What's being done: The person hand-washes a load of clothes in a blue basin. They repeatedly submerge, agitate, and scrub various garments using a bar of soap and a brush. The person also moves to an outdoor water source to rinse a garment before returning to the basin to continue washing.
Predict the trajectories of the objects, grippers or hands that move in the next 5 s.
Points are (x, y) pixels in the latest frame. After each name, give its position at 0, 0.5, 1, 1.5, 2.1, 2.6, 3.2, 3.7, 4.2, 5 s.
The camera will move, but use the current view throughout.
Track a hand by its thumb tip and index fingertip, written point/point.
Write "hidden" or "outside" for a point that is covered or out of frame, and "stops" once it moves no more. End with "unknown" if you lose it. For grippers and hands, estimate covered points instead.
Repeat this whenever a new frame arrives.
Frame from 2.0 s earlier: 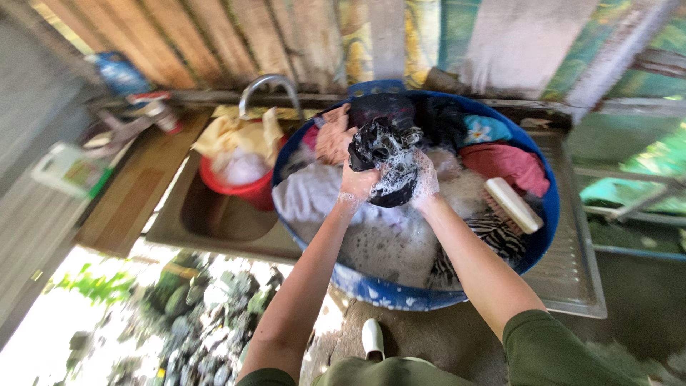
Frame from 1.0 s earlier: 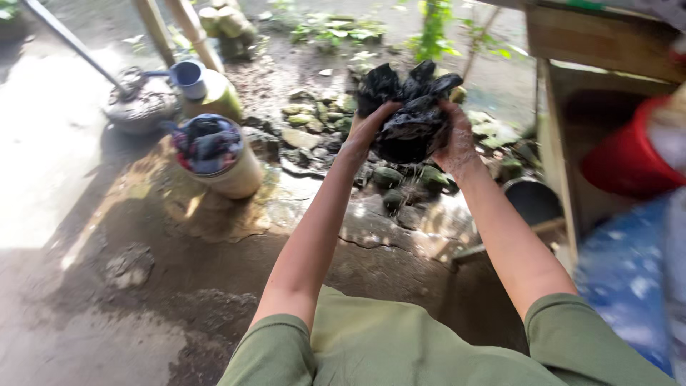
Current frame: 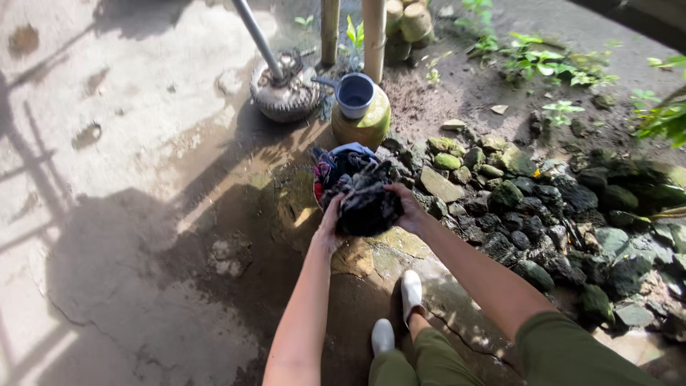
black soapy garment: (367, 204) (347, 184) (349, 165) (359, 181) (358, 193) (352, 189) (356, 171) (356, 159) (357, 177) (346, 187)
blue garment: (352, 151) (352, 151) (352, 151) (352, 151) (352, 151) (352, 151) (353, 131) (357, 134) (362, 173) (362, 173)
left hand: (341, 198)/(356, 202) (358, 220)/(325, 198) (347, 200)/(323, 157) (348, 212)/(337, 180) (346, 213)/(340, 209) (346, 216)/(342, 214) (336, 191)/(329, 184) (347, 187)/(331, 157) (353, 213)/(345, 177) (341, 228)/(341, 211)
right hand: (387, 187)/(380, 188) (358, 201)/(371, 169) (353, 181)/(346, 148) (353, 184)/(356, 157) (352, 186)/(357, 154) (352, 182)/(351, 158) (350, 134)/(363, 116) (369, 139)/(368, 136) (356, 196)/(366, 167) (363, 210)/(364, 197)

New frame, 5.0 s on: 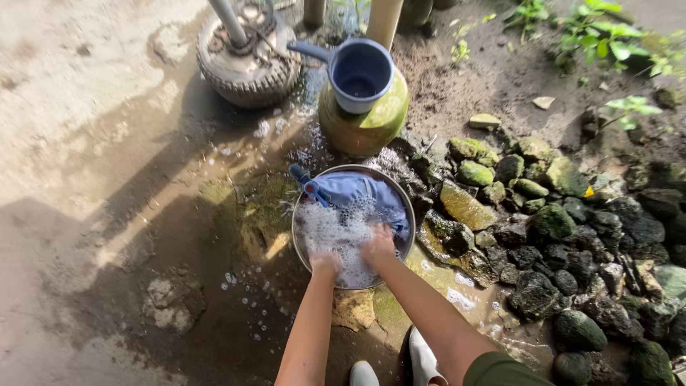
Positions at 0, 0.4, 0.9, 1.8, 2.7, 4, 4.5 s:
left hand: (336, 263)/(334, 240) (347, 285)/(339, 252) (453, 315)/(461, 296) outside outside outside outside
right hand: (363, 242)/(362, 225) (396, 288)/(391, 256) (516, 367)/(516, 336) outside outside outside outside

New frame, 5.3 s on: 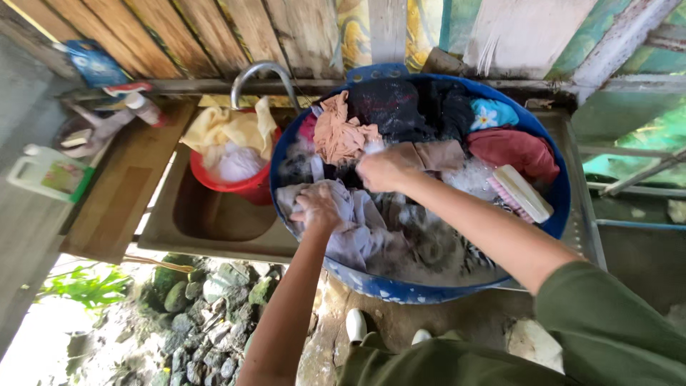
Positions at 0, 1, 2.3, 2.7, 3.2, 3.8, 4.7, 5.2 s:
pale lavender garment: (341, 223) (360, 230) (353, 225) (353, 225) (353, 225) (353, 225) (337, 206) (335, 202)
peach ruffled garment: (341, 132) (352, 141) (352, 165) (338, 172) (352, 170) (342, 164) (336, 153) (336, 153)
light grey garment: (405, 214) (405, 214) (405, 214) (405, 214) (405, 214) (405, 214) (411, 193) (417, 206)
left hand: (349, 225)/(334, 190) (351, 202)/(349, 180) (370, 174)/(357, 166) (360, 201)/(360, 183) (369, 194)/(368, 182) (340, 169)/(336, 152) (374, 218)/(377, 205) (352, 185)/(348, 175)
right hand: (376, 186)/(383, 181) (358, 178)/(363, 177) (398, 162)/(396, 148) (371, 205)/(361, 180) (375, 197)/(379, 186) (366, 183)/(363, 161) (419, 208)/(437, 192) (441, 263)/(401, 239)

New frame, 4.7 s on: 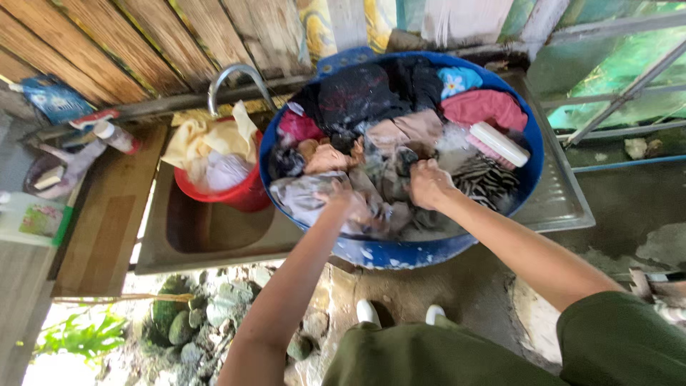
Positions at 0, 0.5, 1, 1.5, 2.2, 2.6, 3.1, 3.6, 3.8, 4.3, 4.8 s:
pale lavender garment: (327, 202) (324, 199) (316, 182) (317, 184) (320, 197) stops
light grey garment: (394, 174) (402, 186) (391, 200) (382, 194) (417, 185) (424, 181) (343, 147) (370, 177) (371, 173) (374, 174) (368, 167)
left hand: (364, 207)/(363, 194) (335, 180)/(329, 171) (331, 153)/(326, 145) (341, 157)/(331, 148) (426, 207)/(417, 194) (415, 203)/(415, 190) (340, 122)/(336, 105) (372, 200)/(366, 157) (373, 179)/(369, 152) (367, 148)/(362, 142) (374, 156)/(359, 134)
right hand: (404, 188)/(417, 169) (436, 234)/(394, 220) (376, 187)/(361, 184) (393, 182)/(383, 177) (426, 243)/(427, 233) (428, 222)/(429, 213) (355, 140)/(354, 103) (413, 234)/(404, 186) (395, 229)/(399, 196) (398, 206)/(404, 205) (393, 189)/(395, 189)

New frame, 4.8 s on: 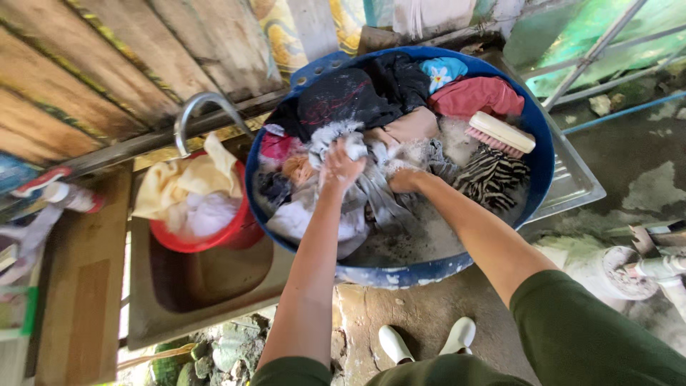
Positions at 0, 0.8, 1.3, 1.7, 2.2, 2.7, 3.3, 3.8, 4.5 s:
light grey garment: (359, 172) (360, 171) (376, 181) (352, 127) (333, 151) (324, 154) (327, 141) (320, 157) (320, 157)
tan garment: (407, 127) (407, 127) (407, 127) (407, 127) (374, 173) (367, 173) (380, 177) (388, 171) (359, 187)
left hand: (364, 159)/(341, 137) (399, 243)/(401, 186) (419, 226)/(393, 182) (313, 154)/(297, 131) (360, 219)/(329, 151) (314, 168)/(316, 146) (316, 174)/(312, 141) (400, 177)/(410, 156) (408, 174)/(400, 169)
right hand: (388, 189)/(389, 188) (434, 188)/(433, 166) (405, 165)/(398, 164) (403, 126)/(403, 108) (357, 212)/(337, 160) (341, 177)/(333, 154) (377, 172)/(366, 143) (427, 178)/(432, 163) (434, 175)/(424, 169)

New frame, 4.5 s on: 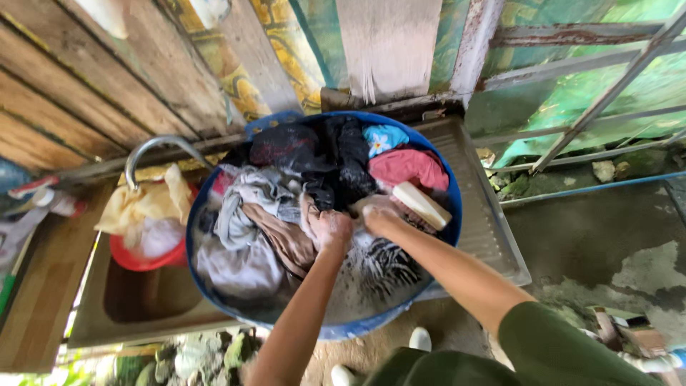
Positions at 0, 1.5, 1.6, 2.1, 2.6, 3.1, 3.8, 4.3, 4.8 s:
zebra-striped garment: (386, 261) (383, 261) (374, 251) (332, 281) (328, 264) (316, 272) stops
dark wet garment: (325, 198) (342, 225) (340, 222) (347, 235) (314, 245) (340, 242) (310, 242) (297, 201) (299, 247)
left hand: (345, 219)/(340, 212) (357, 247)/(328, 210) (345, 237)/(319, 197) (347, 219)/(340, 215) (302, 208)/(314, 212) (328, 270)/(329, 260) (315, 244)/(312, 231) (299, 214)/(284, 215) (284, 211)/(311, 223)
right hand: (368, 223)/(363, 216) (353, 222)/(363, 221) (343, 206)/(354, 209) (336, 171)/(341, 186) (309, 205)/(324, 195) (349, 282)/(347, 252) (305, 259)/(322, 248) (280, 189)/(278, 171) (313, 235)/(318, 220)

